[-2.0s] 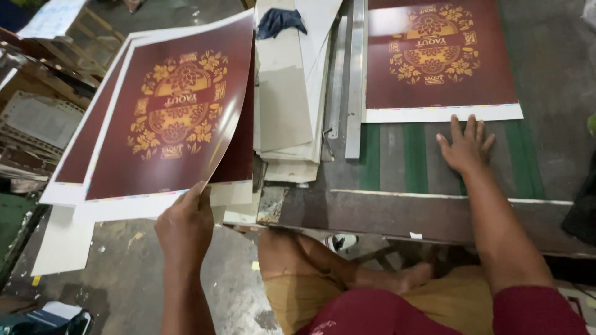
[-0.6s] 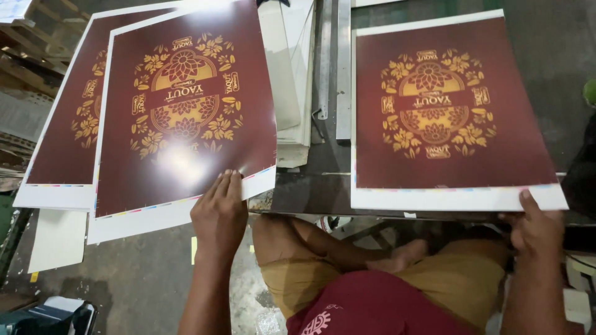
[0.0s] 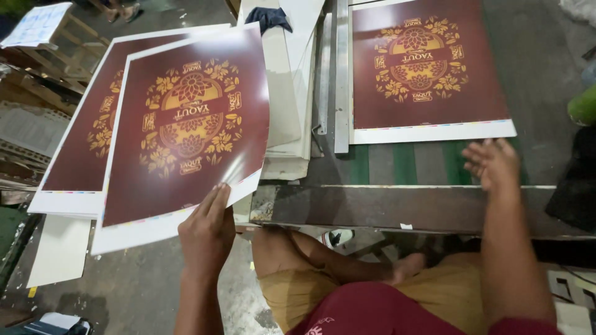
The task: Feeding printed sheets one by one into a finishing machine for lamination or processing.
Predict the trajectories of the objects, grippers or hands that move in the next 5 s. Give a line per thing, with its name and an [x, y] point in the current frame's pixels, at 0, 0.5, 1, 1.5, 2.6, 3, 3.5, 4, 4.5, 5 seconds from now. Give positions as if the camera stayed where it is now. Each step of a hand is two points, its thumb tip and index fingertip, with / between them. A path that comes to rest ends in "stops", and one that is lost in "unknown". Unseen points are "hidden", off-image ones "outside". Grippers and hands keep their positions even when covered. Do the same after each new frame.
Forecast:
maroon and gold printed sheet: [189, 116] [273, 119] [393, 118] [424, 122] [420, 37] [420, 37] [420, 37] hidden hidden hidden
maroon and gold printed sheet: [93, 126] [93, 126] [93, 126] [139, 104] [216, 114] [300, 107] [406, 117] [386, 104] [367, 48] [367, 48]
maroon and gold printed sheet: hidden hidden hidden hidden [117, 116] [117, 116] [157, 94] [149, 91] [154, 100] [194, 90]
left hand: [225, 206]/[226, 186] [357, 210]/[355, 188] [221, 180]/[195, 167] [187, 196]/[167, 189] [267, 184]/[263, 189] [386, 206]/[377, 188] [218, 187]/[182, 179] [223, 187]/[196, 168] [197, 178]/[194, 186] [248, 179]/[244, 176]
right hand: [483, 138]/[484, 135] [374, 202]/[367, 188] [501, 209]/[503, 199] [520, 214]/[527, 201] [396, 205]/[392, 190] [378, 210]/[375, 209] [499, 214]/[501, 204] [487, 189]/[490, 183] [470, 167]/[479, 158] [396, 185]/[390, 173]

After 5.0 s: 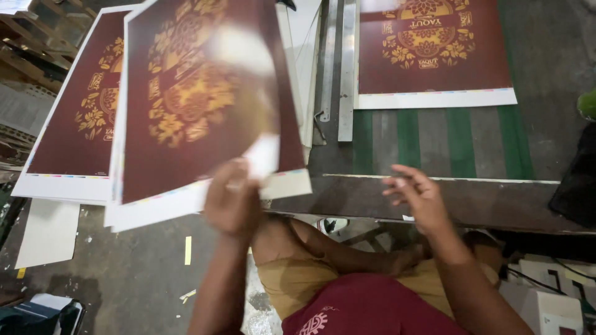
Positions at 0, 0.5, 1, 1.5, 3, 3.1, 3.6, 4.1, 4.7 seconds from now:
maroon and gold printed sheet: [196, 79] [326, 99] [443, 114] [428, 85] [413, 12] [413, 12] hidden hidden hidden
maroon and gold printed sheet: [291, 140] [291, 140] [200, 83] [198, 92] [416, 115] [429, 116] [436, 117] [430, 78] [420, 28]
maroon and gold printed sheet: [93, 98] [93, 98] [93, 98] [93, 98] [93, 98] [93, 98] [131, 86] [133, 88] [131, 74]
left hand: [252, 175]/[247, 172] [320, 199]/[304, 170] [241, 184]/[242, 168] [240, 182]/[241, 168] [231, 181]/[188, 161] [221, 180]/[186, 164] [188, 181]/[171, 172] [165, 186]/[167, 190] [179, 189]/[178, 192]
right hand: [401, 180]/[396, 167] [425, 185]/[427, 174] [533, 215]/[535, 208] [514, 162]/[519, 155] [511, 203]/[516, 192] [524, 209]/[531, 195] [525, 210]/[530, 200] [507, 153]/[512, 143] [481, 92]/[482, 88]

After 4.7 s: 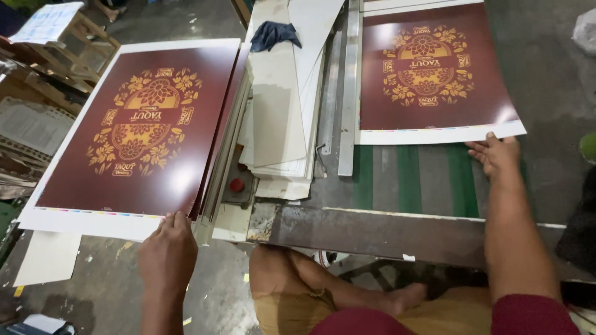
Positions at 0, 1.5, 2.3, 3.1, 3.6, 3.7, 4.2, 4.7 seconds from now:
maroon and gold printed sheet: [426, 70] [430, 33] hidden hidden hidden hidden hidden hidden
maroon and gold printed sheet: [144, 121] [431, 157] [389, 105] [389, 105] hidden hidden hidden hidden
maroon and gold printed sheet: hidden [139, 121] [133, 135] [255, 155] [441, 141] [452, 141] [433, 106] [426, 84]
maroon and gold printed sheet: hidden hidden hidden [113, 138] [113, 138] [113, 138] [129, 133] [210, 178]
left hand: [181, 222]/[181, 225] [194, 232]/[151, 227] [187, 231]/[172, 232] [369, 260]/[359, 246] [185, 213]/[152, 215] [184, 220]/[157, 226] [132, 208]/[129, 231] [296, 245]/[293, 241]
right hand: [488, 133]/[489, 128] [500, 235]/[503, 228] [463, 187]/[471, 176] [363, 242]/[362, 233] [528, 249]/[517, 240] [531, 250]/[526, 242] [497, 174]/[500, 166] [394, 223]/[392, 210]

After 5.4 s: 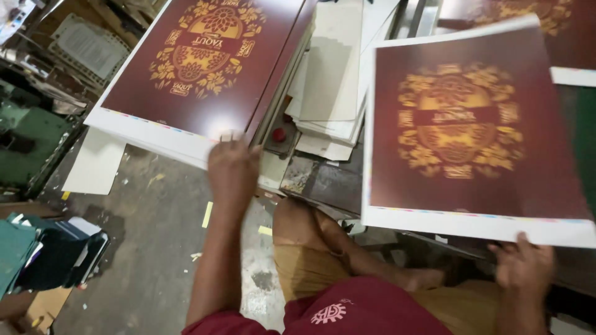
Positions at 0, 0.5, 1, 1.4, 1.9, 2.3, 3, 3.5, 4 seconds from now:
maroon and gold printed sheet: [458, 123] [515, 131] [518, 89] [554, 29] [554, 29] [554, 29] hidden hidden hidden
maroon and gold printed sheet: [207, 48] [219, 46] [225, 45] [365, 79] [420, 101] [484, 130] [522, 111] [554, 49] [554, 49]
maroon and gold printed sheet: hidden hidden [228, 44] [228, 44] [228, 44] [228, 44] [242, 44] [251, 42] [347, 99]
left hand: [259, 149]/[248, 141] [226, 159]/[209, 163] [190, 131]/[185, 154] [347, 187]/[347, 184] [405, 204]/[401, 189] [244, 146]/[222, 136] [203, 128]/[196, 145] [212, 130]/[209, 139] [435, 204]/[417, 206]
right hand: [518, 235]/[523, 226] [560, 251]/[571, 240] [542, 188]/[542, 182] [445, 210]/[444, 197] [442, 214]/[441, 206] [540, 247]/[551, 239] [546, 223]/[551, 217] [518, 214]/[526, 205] [391, 223]/[398, 212]

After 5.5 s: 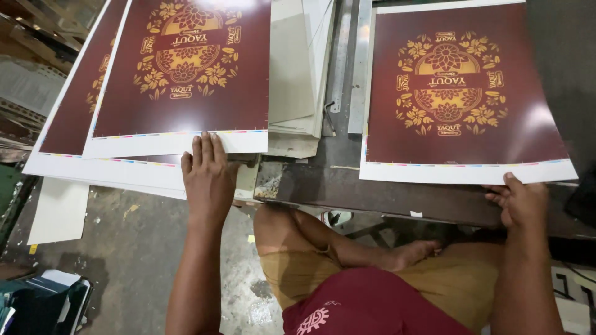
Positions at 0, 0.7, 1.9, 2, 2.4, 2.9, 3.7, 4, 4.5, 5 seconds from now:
maroon and gold printed sheet: [450, 86] [438, 41] [438, 41] hidden hidden hidden hidden hidden hidden hidden
maroon and gold printed sheet: [186, 47] [240, 111] [451, 123] [451, 112] [451, 80] [430, 6] [430, 6] [430, 6] [430, 6] hidden
maroon and gold printed sheet: [79, 93] [79, 93] [79, 93] [108, 123] [126, 124] [253, 200] [442, 124] [461, 131] [440, 112] [449, 67]
maroon and gold printed sheet: hidden hidden hidden hidden hidden [138, 83] [138, 83] [138, 83] [134, 90] [113, 75]
left hand: [236, 161]/[213, 136] [315, 200]/[310, 193] [198, 153]/[168, 145] [205, 154]/[172, 151] [190, 152]/[179, 158] [286, 175]/[281, 182] [226, 168]/[214, 154] [208, 175]/[167, 166] [189, 176]/[184, 193] [150, 170]/[158, 177]
right hand: [506, 171]/[508, 164] [405, 181]/[401, 170] [520, 208]/[527, 196] [518, 192]/[523, 182] [514, 151]/[512, 144] [390, 214]/[384, 198] [478, 209]/[481, 199] [506, 216]/[510, 210] [483, 182]/[487, 175] [457, 188]/[459, 175]

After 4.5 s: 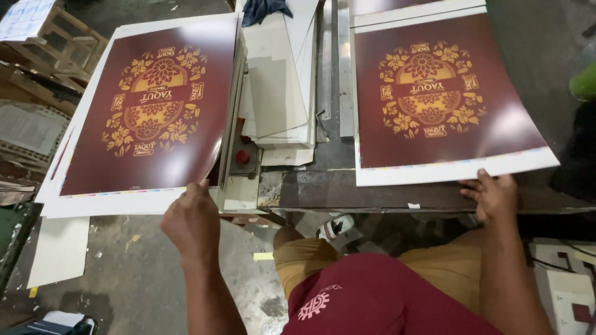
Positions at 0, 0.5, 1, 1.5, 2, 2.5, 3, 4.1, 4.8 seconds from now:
maroon and gold printed sheet: [430, 93] [433, 43] [433, 43] [433, 43] [433, 43] hidden hidden hidden hidden
maroon and gold printed sheet: [155, 102] [140, 88] [290, 63] [418, 96] [442, 120] [427, 79] [426, 48] [426, 48] hidden
maroon and gold printed sheet: hidden [183, 98] [183, 98] [183, 98] [174, 97] [175, 98] [193, 74] [435, 120] [428, 82]
maroon and gold printed sheet: hidden hidden hidden hidden hidden hidden [110, 162] [174, 93] [179, 98]
left hand: [204, 182]/[201, 198] [171, 175]/[178, 183] [368, 182]/[367, 170] [274, 181]/[258, 164] [212, 184]/[207, 172] [228, 191]/[214, 176] [264, 173]/[260, 167] [230, 187]/[215, 170] [232, 175]/[228, 172]
right hand: [479, 170]/[481, 164] [455, 177]/[455, 165] [360, 208]/[360, 186] [483, 199]/[482, 189] [519, 217]/[519, 208] [490, 157]/[488, 151] [427, 181]/[424, 169] [532, 213]/[539, 200] [509, 152]/[511, 144]

